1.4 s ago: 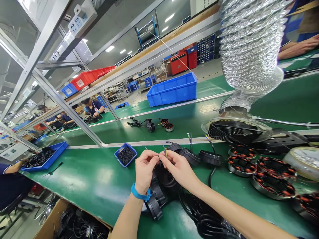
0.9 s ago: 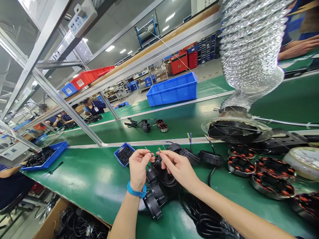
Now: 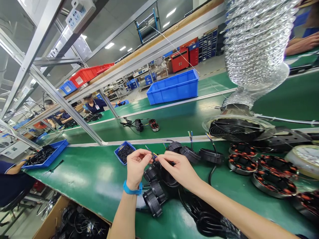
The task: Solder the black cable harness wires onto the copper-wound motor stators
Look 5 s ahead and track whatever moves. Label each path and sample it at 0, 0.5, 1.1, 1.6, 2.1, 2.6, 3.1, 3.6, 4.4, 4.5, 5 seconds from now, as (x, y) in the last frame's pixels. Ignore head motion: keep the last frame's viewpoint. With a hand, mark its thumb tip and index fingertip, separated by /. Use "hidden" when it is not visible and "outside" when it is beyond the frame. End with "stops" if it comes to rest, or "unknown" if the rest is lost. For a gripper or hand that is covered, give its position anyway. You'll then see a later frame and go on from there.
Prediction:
left hand: (151, 155)/(151, 154) (155, 157)/(154, 157) (149, 152)/(146, 146) (149, 154)/(147, 148) (148, 160)/(147, 154) (152, 159)/(150, 154) (149, 154)/(146, 149) (150, 154)/(147, 149) (153, 157)/(153, 155) (154, 157)/(154, 156) (130, 144)/(132, 144)
right hand: (158, 157)/(155, 165) (158, 157)/(156, 164) (158, 158)/(158, 168) (157, 158)/(160, 170) (157, 159)/(157, 169) (158, 159)/(157, 168) (158, 158)/(157, 168) (158, 158)/(157, 168) (158, 158)/(158, 167) stops

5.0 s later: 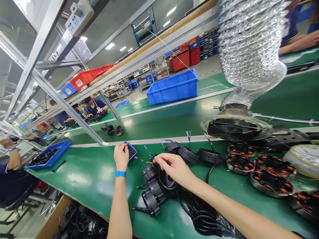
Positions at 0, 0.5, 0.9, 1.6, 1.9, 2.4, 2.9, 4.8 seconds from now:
small blue bin of black sleeves: (129, 152) (129, 152) (129, 152) (129, 152) (127, 154) (128, 159) (76, 216) hidden
bundle of black cable harnesses: (179, 189) (179, 189) (179, 189) (178, 189) (180, 192) (182, 191) (185, 211) hidden
left hand: (130, 145)/(131, 144) (151, 156)/(152, 155) (157, 158)/(156, 162) (142, 149)/(144, 146) (121, 149)/(113, 148) (120, 158)/(112, 153) (65, 221)/(61, 209) unknown
right hand: (155, 158)/(154, 165) (154, 159)/(156, 167) (155, 160)/(159, 169) (155, 160)/(158, 168) (155, 160)/(158, 167) (152, 161)/(151, 159) (154, 164)/(151, 159) unknown

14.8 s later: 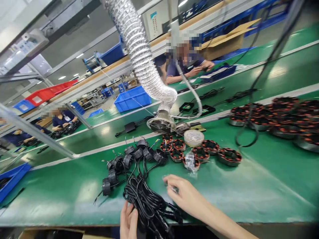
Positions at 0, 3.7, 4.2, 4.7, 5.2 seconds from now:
bundle of black cable harnesses: (140, 183) (80, 179) (84, 174) (85, 174) (81, 180)
small dark snips: (174, 189) hidden hidden hidden (161, 195)
left hand: (134, 209)/(126, 202) (98, 165)/(96, 162) (94, 163)/(94, 162) (80, 156)/(82, 157) (112, 163)/(107, 155)

